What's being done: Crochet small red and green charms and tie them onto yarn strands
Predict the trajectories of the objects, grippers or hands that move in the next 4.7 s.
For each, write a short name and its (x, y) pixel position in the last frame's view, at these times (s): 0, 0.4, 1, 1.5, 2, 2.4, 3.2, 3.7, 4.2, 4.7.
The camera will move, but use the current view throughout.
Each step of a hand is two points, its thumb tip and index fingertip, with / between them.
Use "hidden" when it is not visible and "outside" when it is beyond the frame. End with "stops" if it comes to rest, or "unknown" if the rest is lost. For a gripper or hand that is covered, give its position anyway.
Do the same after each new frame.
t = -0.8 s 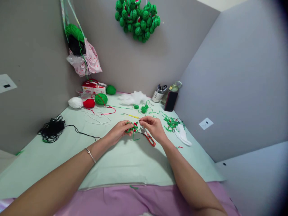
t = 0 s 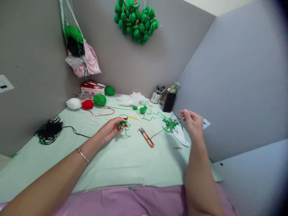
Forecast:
red and green crochet charm: (125, 120) (124, 122) hidden hidden hidden (113, 130) stops
red and green crochet charm: (122, 126) (128, 134) stops
green crochet piece with loop: hidden hidden (172, 120) (176, 113) (150, 116) (131, 112) (124, 112) (126, 115) (132, 118) (132, 118)
needle with black yarn: (166, 127) (177, 131) (174, 133) (176, 130) (158, 127) (167, 129) (167, 133) (167, 133) (159, 127) (173, 133)
left hand: (124, 120)/(123, 121) (126, 121)/(123, 123) (125, 125)/(126, 124) (138, 116)/(138, 115) (153, 116)/(150, 114) (135, 110)/(131, 109) (126, 111)/(123, 111) (129, 113)/(125, 113) (132, 113)/(129, 110) (119, 114)/(118, 111)
right hand: (184, 111)/(179, 113) (183, 113)/(180, 114) (170, 113)/(170, 115) (178, 111)/(177, 113) (160, 118)/(159, 119) (171, 119)/(170, 120) (162, 117)/(161, 117) (167, 125)/(165, 127) (140, 127)/(140, 131) (174, 131)/(171, 130)

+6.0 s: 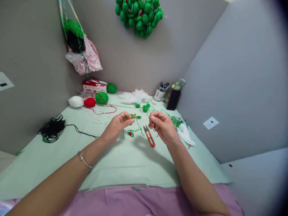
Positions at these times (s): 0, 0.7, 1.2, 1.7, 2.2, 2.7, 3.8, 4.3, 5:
red and green crochet charm: (127, 122) (126, 122) (128, 123) (128, 122) (130, 122) (131, 124) (130, 122) (131, 124) (132, 128)
needle with black yarn: (155, 128) (154, 139) (145, 145) (145, 145) (145, 144) (145, 143) (144, 143) (144, 143) (141, 144)
left hand: (134, 119)/(131, 120) (128, 118)/(131, 117) (130, 121)/(128, 121) (130, 121)/(129, 122) (131, 121)/(132, 120) (131, 123)/(134, 122) (131, 123)/(130, 121) (132, 124)/(130, 122) (134, 128)/(132, 126)
right hand: (153, 116)/(153, 116) (149, 118)/(148, 118) (136, 129)/(136, 131) (136, 130)/(136, 132) (137, 127)/(136, 129) (137, 128)/(134, 127) (137, 129)/(132, 126) (137, 129)/(134, 128) (135, 128)/(133, 125)

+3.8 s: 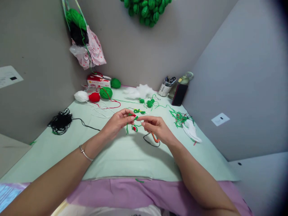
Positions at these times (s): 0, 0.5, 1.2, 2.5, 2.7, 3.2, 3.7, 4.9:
red and green crochet charm: (135, 117) (136, 118) (137, 123) (138, 129) (138, 128) (134, 120) (133, 120) (138, 125)
needle with black yarn: (149, 137) (149, 137) (146, 138) (158, 123) (148, 129) (139, 124) (140, 125) (140, 133)
left hand: (136, 117)/(135, 115) (136, 118)/(135, 117) (139, 123)/(137, 121) (140, 129)/(138, 128) (139, 127)/(138, 126) (137, 121)/(134, 120) (136, 121)/(133, 120) (138, 125)/(139, 125)
right hand: (142, 123)/(136, 120) (142, 123)/(139, 122) (140, 123)/(137, 120) (167, 108)/(164, 104) (145, 123)/(140, 120) (141, 123)/(140, 126) (141, 126)/(140, 130) (144, 124)/(139, 115)

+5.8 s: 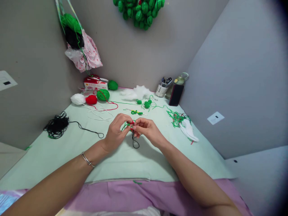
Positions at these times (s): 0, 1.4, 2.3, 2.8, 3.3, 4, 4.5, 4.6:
red and green crochet charm: (132, 124) (129, 121) (134, 124) (137, 127) (133, 124) (134, 125) (135, 122) (135, 122)
needle with black yarn: (135, 139) (132, 138) (135, 136) (138, 134) (160, 118) (139, 131) stops
left hand: (130, 124)/(133, 124) (129, 121)/(130, 121) (134, 125)/(134, 124) (138, 128)/(136, 125) (135, 127)/(133, 123) (136, 126)/(134, 124) (135, 122)/(137, 119) (136, 123)/(136, 122)
right hand: (132, 127)/(134, 127) (130, 130)/(132, 132) (139, 121)/(138, 124) (145, 116)/(146, 118) (182, 99)/(185, 105) (138, 125)/(138, 127) (138, 123)/(137, 124) (139, 122)/(138, 123)

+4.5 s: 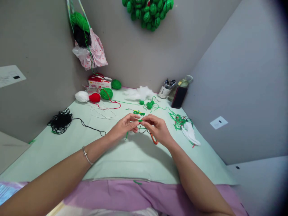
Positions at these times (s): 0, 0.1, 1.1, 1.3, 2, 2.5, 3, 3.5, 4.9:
needle with black yarn: (144, 130) (144, 130) (142, 129) (142, 129) (144, 131) (145, 130) (141, 126) hidden (138, 131)
left hand: (139, 122)/(140, 120) (140, 123)/(139, 122) (138, 120)/(136, 121) (138, 120)/(136, 122) (139, 123)/(140, 125) (138, 122)/(138, 123) (139, 122)/(136, 122) (138, 124)/(135, 125) (137, 123)/(134, 121)
right hand: (141, 123)/(141, 124) (142, 122)/(141, 123) (146, 121)/(142, 123) (146, 121)/(142, 124) (143, 123)/(143, 125) (142, 122)/(142, 124) (142, 123)/(141, 123) (141, 127)/(135, 129) (142, 125)/(140, 127)

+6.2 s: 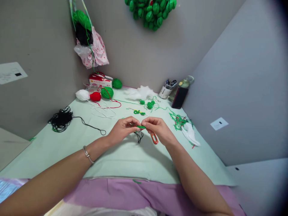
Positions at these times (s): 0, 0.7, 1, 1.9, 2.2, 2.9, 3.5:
red and green crochet charm: (141, 127) (140, 125) (140, 124) (141, 122) (139, 121) (138, 120) (140, 124)
needle with black yarn: (139, 136) (156, 117) (153, 121) (143, 134) stops
left hand: (141, 129)/(140, 127) (140, 126)/(138, 124) (138, 124)/(137, 123) (140, 124)/(139, 123) (138, 121)/(137, 124) (139, 122)/(137, 124) (139, 124)/(140, 127)
right hand: (142, 123)/(142, 126) (171, 107)/(175, 108) unknown

